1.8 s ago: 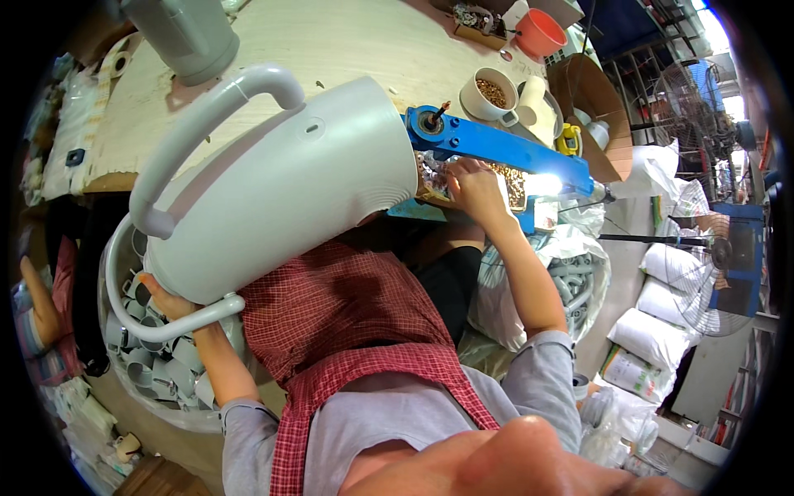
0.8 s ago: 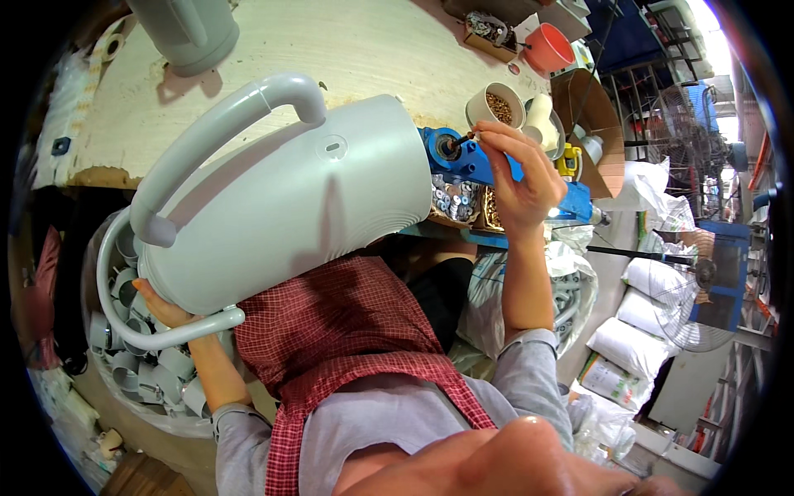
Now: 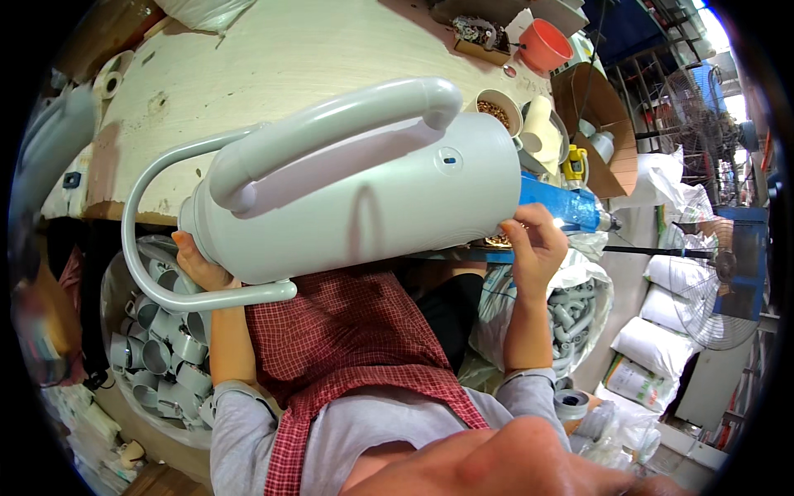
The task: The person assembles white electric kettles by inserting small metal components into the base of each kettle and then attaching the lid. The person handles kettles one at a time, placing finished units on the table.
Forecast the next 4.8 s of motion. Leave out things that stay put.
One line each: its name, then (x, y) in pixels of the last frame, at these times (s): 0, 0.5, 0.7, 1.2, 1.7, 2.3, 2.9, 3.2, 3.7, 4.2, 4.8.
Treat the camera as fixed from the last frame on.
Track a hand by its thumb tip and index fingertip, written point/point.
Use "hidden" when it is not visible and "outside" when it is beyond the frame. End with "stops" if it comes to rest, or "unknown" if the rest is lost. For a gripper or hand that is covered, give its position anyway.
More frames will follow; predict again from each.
white kettle body: (354, 198) (353, 198) (352, 200) (346, 205) (324, 196) (252, 156) (237, 271) (335, 281) (316, 321) (289, 336) (257, 300)
round white threaded base cap: hidden hidden hidden hidden hidden hidden (614, 348) (508, 278) (486, 282) (467, 304) (399, 241)
left hand: (171, 234)/(204, 209) (179, 224)/(211, 222) (178, 218)/(213, 222) (172, 214)/(207, 212) (180, 221)/(184, 208) (173, 225)/(181, 208) (183, 298)/(197, 279) (202, 310)/(223, 292) (164, 350)/(178, 328) (148, 345)/(161, 328) (142, 372)/(154, 346)
right hand: (501, 222)/(507, 214) (509, 123)/(517, 82) (448, 122)/(442, 73) (449, 162)/(453, 108) (420, 161)/(421, 122) (591, 290)/(617, 284) (594, 379)/(620, 366) (477, 364)/(545, 325) (460, 381)/(476, 321) (433, 429)/(450, 385) (497, 345)/(442, 207)

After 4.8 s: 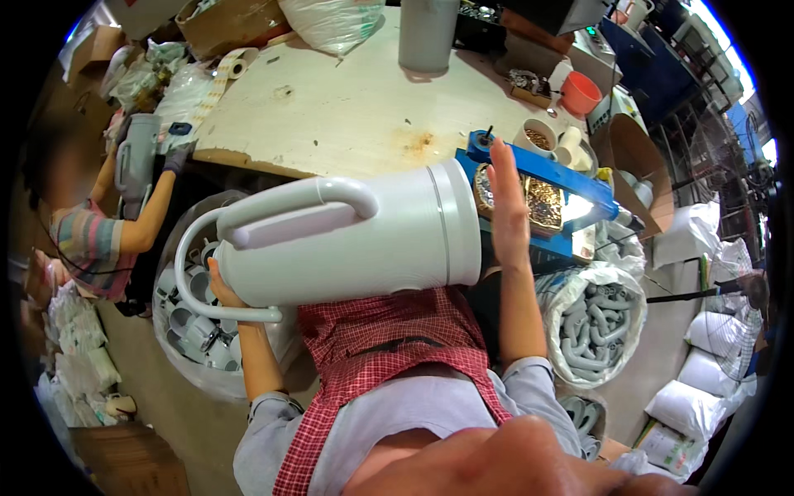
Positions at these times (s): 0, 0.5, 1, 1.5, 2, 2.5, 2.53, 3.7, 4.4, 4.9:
white kettle body: (337, 242) (239, 165) (235, 82) (248, 85) stops
white kettle body: (428, 27) (428, 27) (423, 25) (335, 156) (386, 258) (399, 249) (398, 247) (381, 235) (380, 240) (365, 247)
round white threaded base cap: (460, 223) (358, 182) (265, 138) (269, 132) (274, 126) (281, 118) stops
left hand: (209, 260)/(232, 245) (108, 154)/(131, 150) (218, 26)/(211, 37) (237, 61)/(259, 46) (311, 144)/(349, 160) (349, 156)/(371, 165) (346, 156)/(368, 164) (341, 181)/(324, 189) (321, 185)/(306, 198) (271, 185)/(262, 207)
right hand: (525, 203)/(491, 148) (335, 139)/(351, 144) outside (344, 11)/(348, 10) (542, 209)/(544, 203) (538, 214)/(540, 209) (537, 214)/(540, 209) (483, 131)/(498, 134) (494, 201)/(494, 193) (504, 201)/(503, 197)

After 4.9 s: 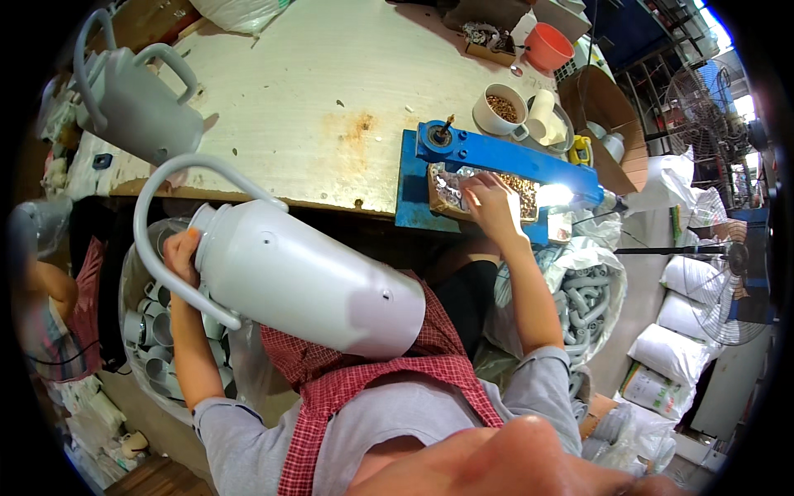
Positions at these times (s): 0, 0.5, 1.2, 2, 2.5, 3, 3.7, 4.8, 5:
white kettle body: (310, 283) (290, 207) (399, 150) (477, 157) (443, 158) (445, 148) (472, 154) (462, 140) (455, 146)
gray plastic side handle: hidden hidden hidden hidden hidden hidden (640, 237) (500, 82) (489, 114)
left hand: (192, 231)/(191, 255) (162, 260)/(180, 242) (236, 169)/(254, 184) (354, 159)/(367, 167) (304, 152)/(314, 141) (306, 136)/(319, 127) (344, 150)/(354, 163) (389, 155)/(395, 155) (394, 156)/(395, 159)
right hand: (467, 191)/(465, 186) (467, 129)/(464, 119) (527, 196)/(530, 183) (578, 214)/(582, 204) (570, 248)/(576, 241) (600, 279)/(611, 286) (622, 236)/(648, 216) (497, 96)/(483, 60) (485, 135)/(475, 97)

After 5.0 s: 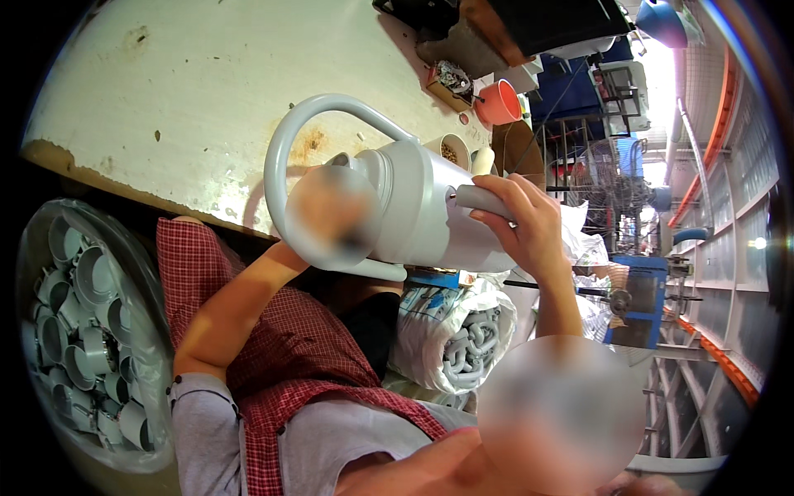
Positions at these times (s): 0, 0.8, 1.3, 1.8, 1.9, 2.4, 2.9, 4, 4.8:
white kettle body: (428, 208) (425, 206) (425, 208) (423, 208) (423, 209) (433, 210) (342, 184) (250, 227) (222, 215)
gray plastic side handle: (486, 201) (482, 197) (485, 198) (480, 197) (479, 196) (474, 189) (361, 75) (196, 136) (145, 107)
left hand: (365, 203)/(355, 199) (370, 201)/(350, 208) (373, 199)/(355, 205) (374, 201)/(351, 209) (374, 202)/(351, 209) (372, 183)/(354, 202) (153, 186)/(184, 172) (82, 300)/(105, 262) (74, 304)/(91, 263)
right hand: (473, 216)/(482, 182) (470, 213)/(475, 180) (473, 213)/(478, 180) (469, 213)/(471, 181) (467, 212)/(470, 181) (454, 204)/(477, 180) (497, 274)/(517, 274) (443, 196)/(442, 186) (406, 241)/(400, 232)

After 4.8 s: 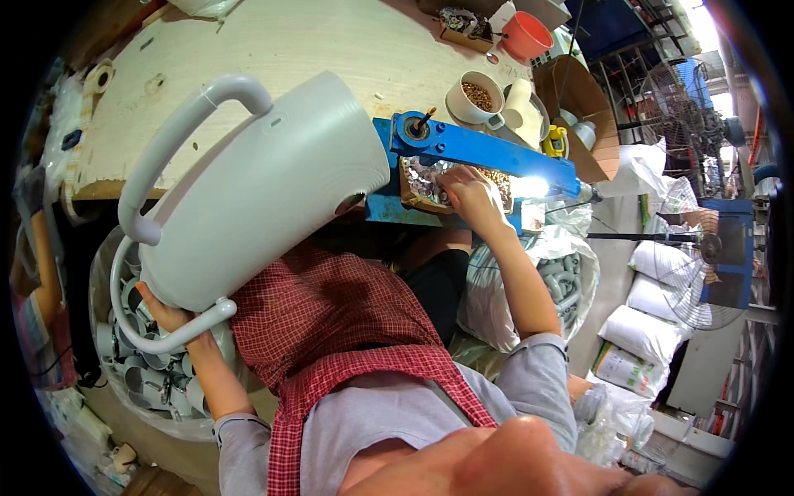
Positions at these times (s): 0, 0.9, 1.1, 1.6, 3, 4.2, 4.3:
white kettle body: (263, 196) (269, 198) (283, 192) (342, 155) (348, 162) (232, 223) (242, 233)
gray plastic side handle: (174, 130) (187, 131) (204, 126) (330, 81) (349, 78) (176, 169) (181, 172)
left hand: (138, 285)/(153, 255) (140, 286)/(156, 258) (144, 273)/(164, 245) (171, 193)/(203, 177) (173, 173)/(204, 182) (156, 210)/(158, 192) (152, 218)/(155, 199)
right hand: (448, 188)/(440, 180) (467, 135)/(465, 127) (451, 117)/(445, 105) (476, 164)/(493, 135) (438, 117)/(441, 79) (510, 398)/(507, 404) (509, 395)/(502, 397)

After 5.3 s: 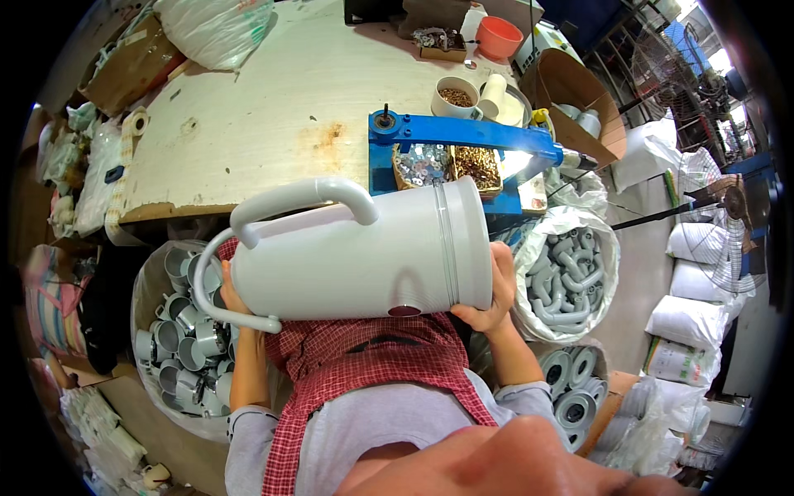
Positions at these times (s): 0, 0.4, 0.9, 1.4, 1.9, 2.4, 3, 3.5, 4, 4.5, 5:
white kettle body: (347, 258) (301, 261) (179, 184) (159, 131) (153, 137) stops
round white threaded base cap: (469, 244) (430, 217) (268, 178) (201, 166) (193, 168) stops
gray plastic side handle: (301, 193) (290, 250) (204, 130) (192, 78) (183, 83) stops
plastic-lined box of gray cups: (186, 341) (186, 341) (186, 341) (186, 341) (186, 341) (186, 341) (186, 341) (204, 345) (209, 328) (221, 324) (215, 331)
left hand: (219, 266)/(245, 263) (172, 301)/(195, 293) (92, 177)/(90, 175) (114, 72)/(109, 72) (284, 256)/(278, 251) (289, 262)/(284, 261) (284, 272)/(280, 272) (208, 412)/(208, 422) (239, 431)/(246, 430) (280, 407)/(282, 407) (319, 404)/(319, 403)
right hand: (448, 306)/(475, 242) (430, 240)/(426, 215) (391, 227)/(380, 221) (398, 276)/(392, 273) (431, 238)/(437, 231) (419, 213)/(423, 207) (411, 198)/(413, 193) (395, 206)/(395, 201) (350, 253)/(344, 244) (277, 313)/(275, 313) (286, 322)/(286, 317)

